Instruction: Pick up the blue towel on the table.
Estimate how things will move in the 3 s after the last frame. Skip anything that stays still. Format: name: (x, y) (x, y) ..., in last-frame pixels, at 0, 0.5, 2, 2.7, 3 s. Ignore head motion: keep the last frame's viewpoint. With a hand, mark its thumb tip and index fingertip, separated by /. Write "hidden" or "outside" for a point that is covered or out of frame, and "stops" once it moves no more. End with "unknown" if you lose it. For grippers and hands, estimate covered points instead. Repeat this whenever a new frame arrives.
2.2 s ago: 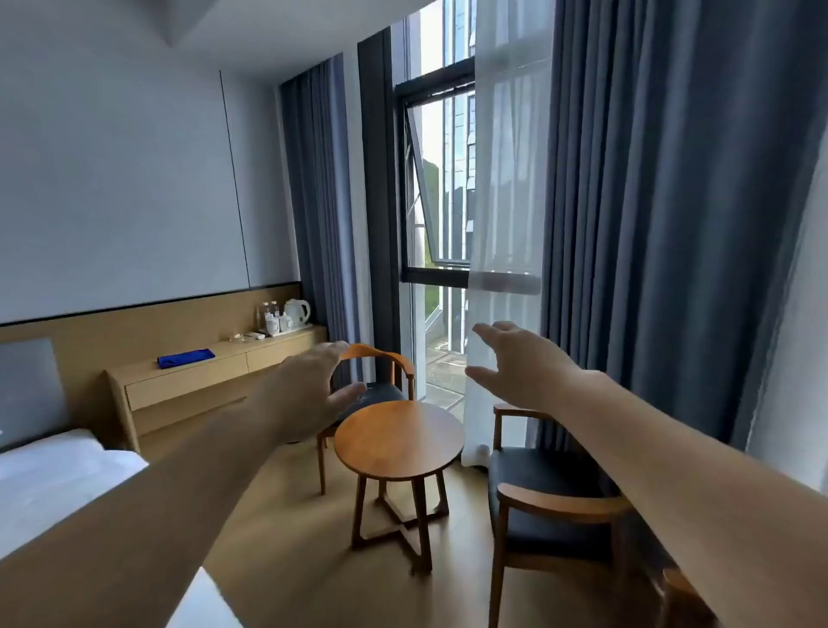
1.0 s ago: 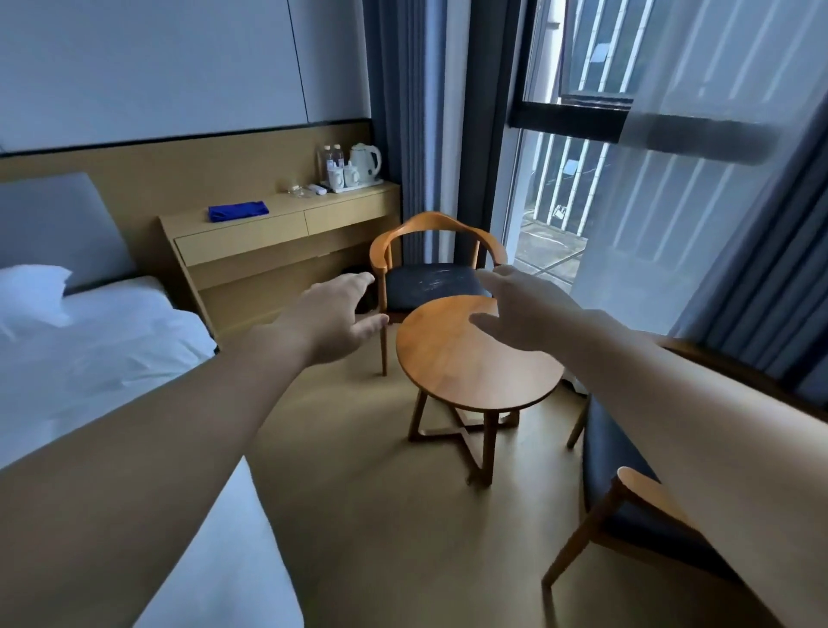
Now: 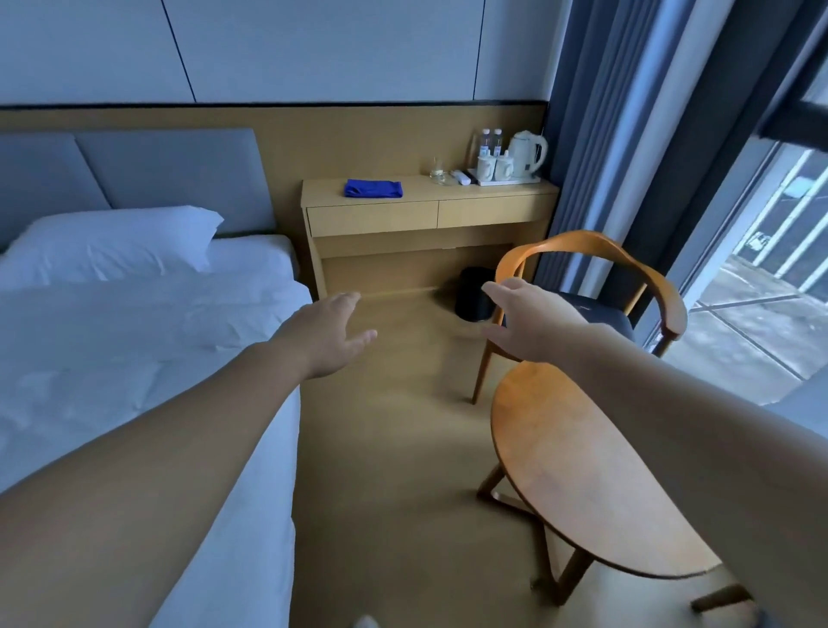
left hand: (376, 330)/(358, 289) (336, 257)/(326, 231) (337, 170)/(330, 162) (340, 165)/(336, 157) (351, 161)/(347, 154)
right hand: (477, 323)/(482, 288) (409, 252)/(417, 227) (379, 172)/(383, 160) (376, 166)/(381, 157) (383, 163)/(387, 159)

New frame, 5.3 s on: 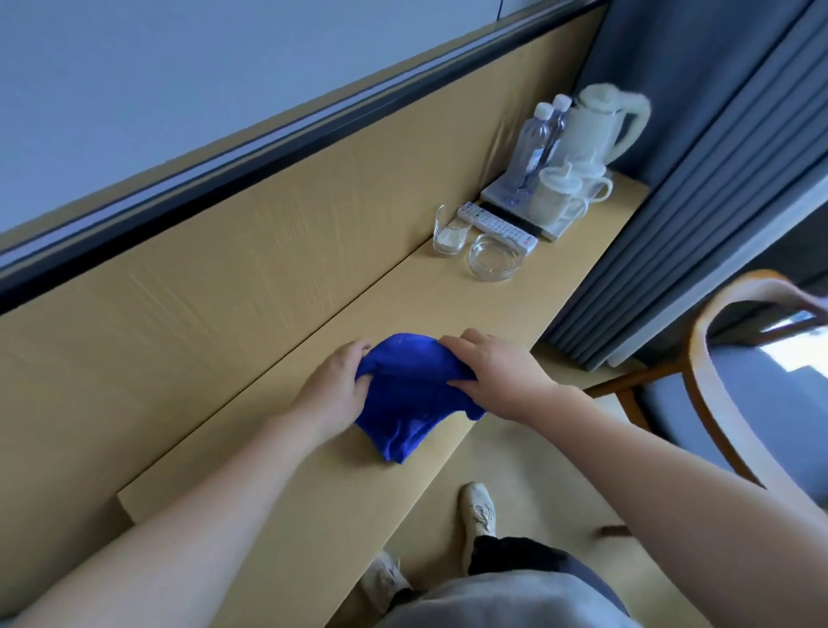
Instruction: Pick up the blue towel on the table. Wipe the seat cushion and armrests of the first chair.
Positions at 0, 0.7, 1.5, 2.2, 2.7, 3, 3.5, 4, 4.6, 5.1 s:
blue towel: (411, 388) (738, 457) outside outside outside (783, 383) (702, 379) (692, 381) (675, 376) (681, 419)
left hand: (365, 370)/(376, 353) (722, 456)/(767, 454) outside outside (824, 366)/(818, 358) (721, 359)/(707, 339) (715, 363)/(692, 346) stops
right hand: (448, 373)/(434, 335) (781, 454)/(775, 394) outside outside outside (802, 388)/(796, 385) (692, 395)/(689, 373) (690, 395)/(670, 365) (657, 383)/(656, 358) (675, 441)/(665, 417)

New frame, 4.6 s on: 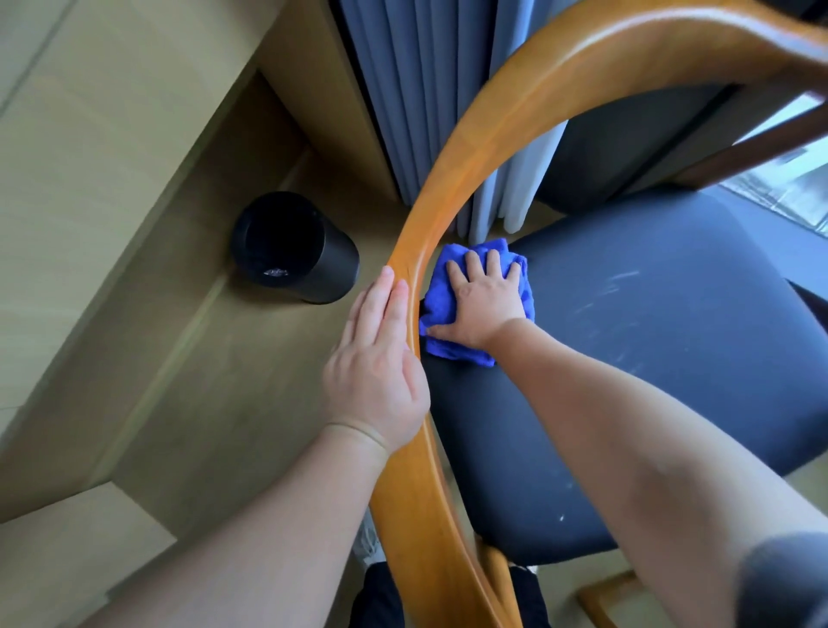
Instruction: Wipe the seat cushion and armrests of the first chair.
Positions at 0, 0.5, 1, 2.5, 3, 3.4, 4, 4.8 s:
blue towel: (475, 300) (468, 384) (474, 411) (498, 466) (500, 486) (499, 486) (517, 432) (560, 342)
left hand: (403, 341)/(401, 281) (403, 341)/(401, 281) (404, 343)/(400, 282) (426, 360)/(442, 338) (434, 442)/(423, 378) (454, 515)/(420, 438) (455, 509)/(416, 435) (463, 515)/(419, 433)
right hand: (428, 325)/(453, 264) (439, 431)/(435, 387) (461, 460)/(438, 419) (485, 504)/(472, 459) (490, 542)/(471, 489) (485, 529)/(470, 482) (548, 462)/(505, 428) (561, 378)/(553, 330)

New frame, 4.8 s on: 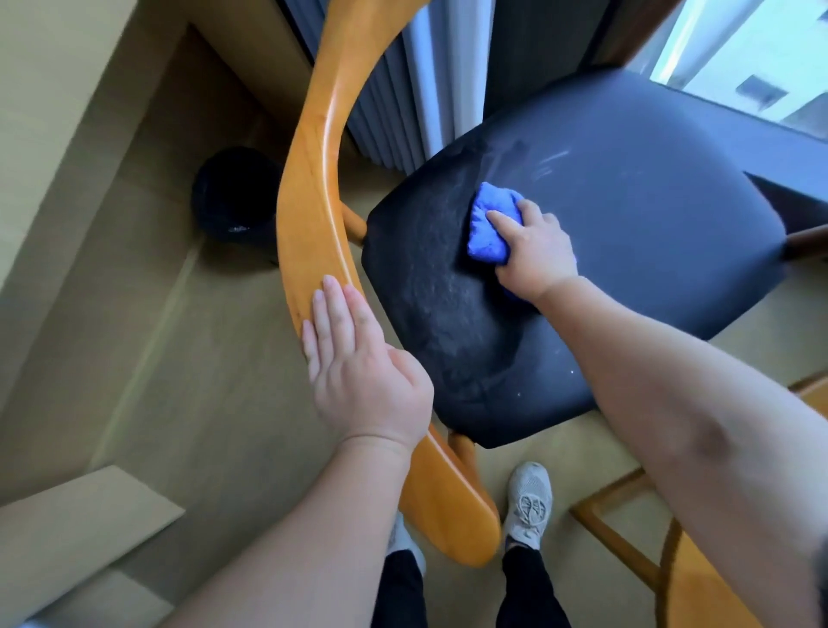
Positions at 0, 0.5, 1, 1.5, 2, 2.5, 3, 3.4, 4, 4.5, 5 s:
blue towel: (499, 228) (495, 412) (507, 421) (596, 343) (556, 327) (515, 309) (690, 280) (680, 283) (582, 251) (464, 137) (463, 149)
left hand: (385, 343)/(342, 283) (387, 345)/(345, 285) (435, 361)/(442, 343) (439, 362)/(443, 353) (429, 356)/(435, 345) (424, 355)/(433, 348) (423, 354)/(430, 349) (432, 357)/(439, 351) (364, 185)/(372, 194) (376, 138)/(366, 156) (376, 136)/(363, 148)
right hand: (504, 263)/(492, 219) (493, 456)/(472, 408) (511, 450)/(479, 418) (609, 391)/(589, 344) (552, 371)/(546, 320) (523, 346)/(502, 311) (679, 312)/(692, 258) (665, 317)/(689, 256) (574, 298)/(584, 238) (464, 179)/(449, 130) (448, 185)/(453, 164)

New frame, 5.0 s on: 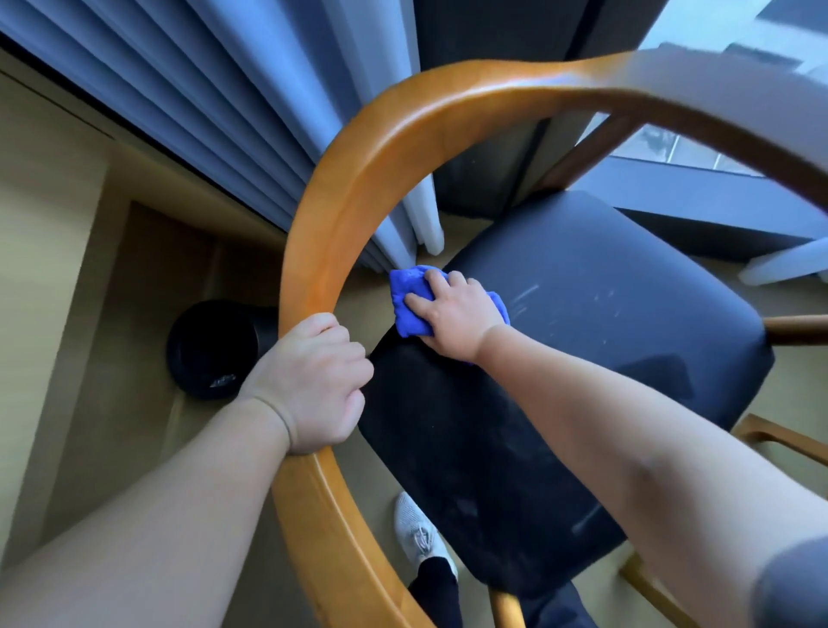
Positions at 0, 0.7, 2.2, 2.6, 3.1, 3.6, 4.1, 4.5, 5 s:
blue towel: (433, 302) (568, 225) (628, 268) (666, 269) (520, 343) (529, 376) (562, 357) (554, 357) (579, 352)
right hand: (428, 341)/(427, 316) (550, 241)/(567, 204) (612, 302)/(621, 258) (636, 278)/(678, 230) (510, 381)/(513, 331) (536, 373)/(529, 341) (578, 358)/(594, 324) (590, 346)/(601, 320) (535, 381)/(545, 333)

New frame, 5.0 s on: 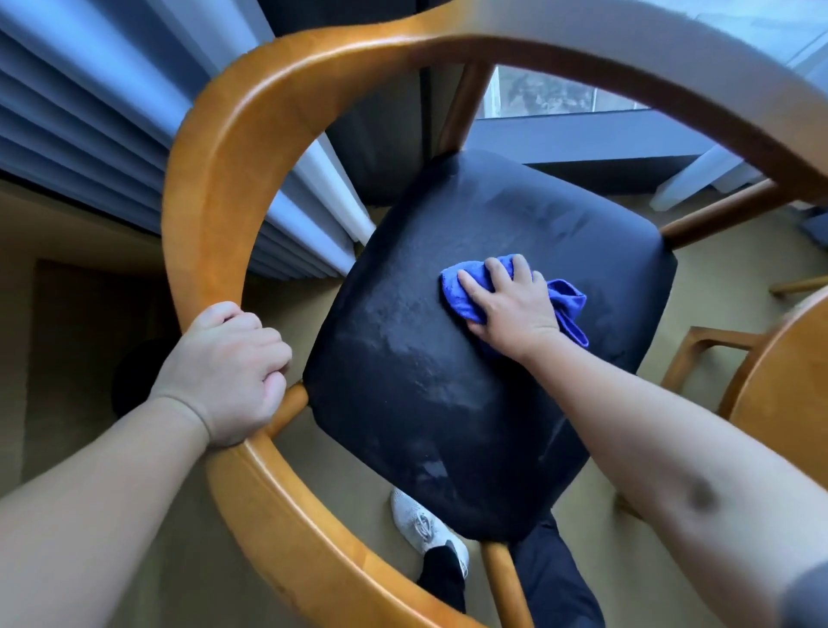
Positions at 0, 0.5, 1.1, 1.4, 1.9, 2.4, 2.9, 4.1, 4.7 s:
blue towel: (505, 297) (579, 302) (468, 209) (456, 184) (502, 181) (570, 207) (631, 258) (571, 289) (535, 382)
left hand: (278, 366)/(272, 380) (279, 364)/(274, 378) (374, 317)/(379, 317) (387, 301)/(395, 302) (409, 282)/(417, 287) (439, 300)/(448, 303) (474, 315)/(480, 317) (440, 330)/(449, 331) (404, 395)/(420, 383)
right hand: (472, 333)/(472, 287) (564, 325)/(570, 270) (463, 233)/(448, 186) (445, 207)/(439, 167) (498, 198)/(495, 160) (562, 220)/(569, 174) (620, 271)/(644, 223) (566, 321)/(567, 259) (527, 405)/(496, 360)

